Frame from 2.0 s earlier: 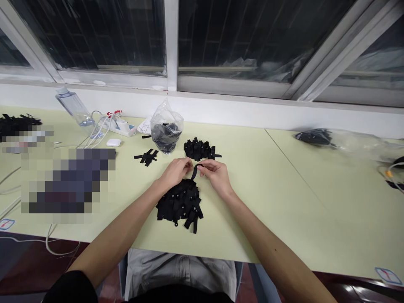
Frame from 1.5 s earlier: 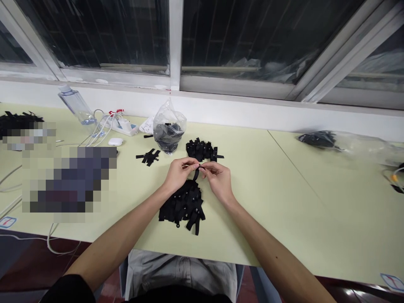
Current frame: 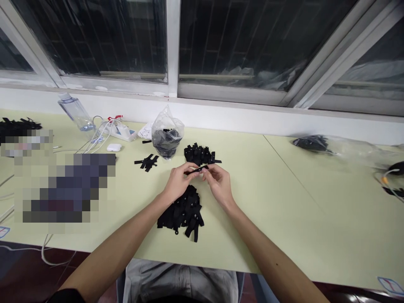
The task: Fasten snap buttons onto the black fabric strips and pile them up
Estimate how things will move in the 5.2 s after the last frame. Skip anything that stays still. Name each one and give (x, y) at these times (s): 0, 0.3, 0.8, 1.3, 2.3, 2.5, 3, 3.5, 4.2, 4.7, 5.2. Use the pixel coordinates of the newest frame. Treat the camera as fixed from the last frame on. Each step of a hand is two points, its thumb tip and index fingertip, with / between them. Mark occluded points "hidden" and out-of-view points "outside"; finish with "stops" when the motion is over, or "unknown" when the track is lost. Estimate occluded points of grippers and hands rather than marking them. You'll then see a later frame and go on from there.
black fabric strip: (196, 170) (200, 164) (191, 147) hidden hidden hidden hidden hidden hidden hidden hidden
black fabric strip: hidden hidden hidden hidden hidden hidden (190, 177) (196, 171) (193, 169) (194, 170) (190, 173)
left hand: (200, 174)/(200, 169) (194, 171)/(195, 174) (185, 166)/(188, 164) (182, 163)/(184, 162) (193, 162)/(191, 157) (190, 163)/(191, 157) (190, 169)/(193, 174) (195, 173)/(197, 171) (193, 169)/(195, 169) stops
right hand: (204, 169)/(203, 173) (209, 156)/(207, 160) (193, 145)/(192, 144) (188, 180)/(188, 183) (183, 189)/(187, 190) (185, 187)/(187, 189) (195, 171)/(197, 176) (204, 164)/(205, 169) (198, 171)/(194, 171) (198, 171)/(195, 173) (197, 171)/(197, 173)

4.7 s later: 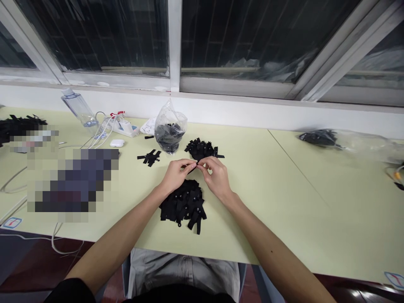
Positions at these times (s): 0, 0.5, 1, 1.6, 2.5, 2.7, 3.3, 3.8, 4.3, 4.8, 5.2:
black fabric strip: (196, 164) (192, 167) (197, 172) (196, 167) (196, 169) (196, 169) (196, 167) (191, 167) (192, 167) (186, 163) (185, 167)
left hand: (196, 164)/(199, 165) (194, 162)/(199, 163) (195, 167)/(200, 167) (195, 168)/(198, 171) (194, 170)/(196, 176) (193, 171)/(195, 177) (197, 166)/(199, 171) (193, 165)/(195, 165) (191, 168)/(197, 170) (186, 164)/(189, 163) (188, 166)/(192, 159)

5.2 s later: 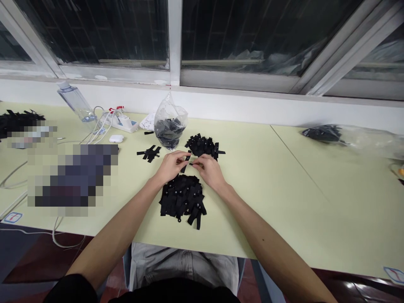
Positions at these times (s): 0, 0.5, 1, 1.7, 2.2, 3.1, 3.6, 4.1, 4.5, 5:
black fabric strip: (186, 162) (185, 160) (186, 158) (190, 163) (196, 161) (197, 163) (198, 160) (198, 161) (196, 164) (195, 164)
small black snap button: (191, 164) (191, 164) (191, 164) (200, 161) hidden hidden hidden hidden hidden hidden
left hand: (188, 162)/(193, 155) (186, 161)/(192, 153) (187, 161)/(194, 153) (190, 164)/(197, 155) (196, 168)/(203, 156) (196, 169)/(205, 156) (196, 166)/(203, 153) (190, 164)/(192, 164) (189, 161)/(192, 163) (195, 161)/(197, 161)
right hand: (195, 165)/(193, 165) (197, 165)/(197, 166) (198, 163)/(198, 163) (200, 162)/(201, 160) (198, 164)/(200, 163) (199, 162)/(199, 162) (200, 161)/(202, 161) (203, 158)/(208, 160) (198, 162)/(202, 160) (198, 163)/(199, 163)

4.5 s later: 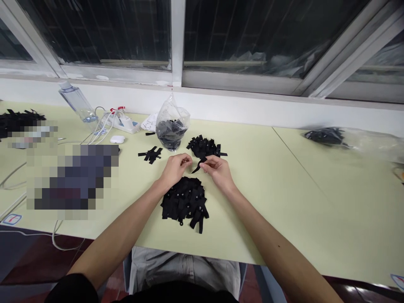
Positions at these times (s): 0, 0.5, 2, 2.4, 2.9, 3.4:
black fabric strip: (198, 166) (197, 166) (198, 168) (204, 149) hidden hidden
left hand: (191, 163)/(193, 165) (197, 163)/(199, 163) (198, 163)/(200, 162) (190, 157)/(193, 152) (185, 155)/(189, 150) (189, 158)/(192, 153)
right hand: (200, 164)/(204, 162) (200, 165)/(201, 165) (201, 163)/(202, 164) (207, 146)/(207, 149) (195, 162)/(193, 164) (199, 177)/(198, 181)

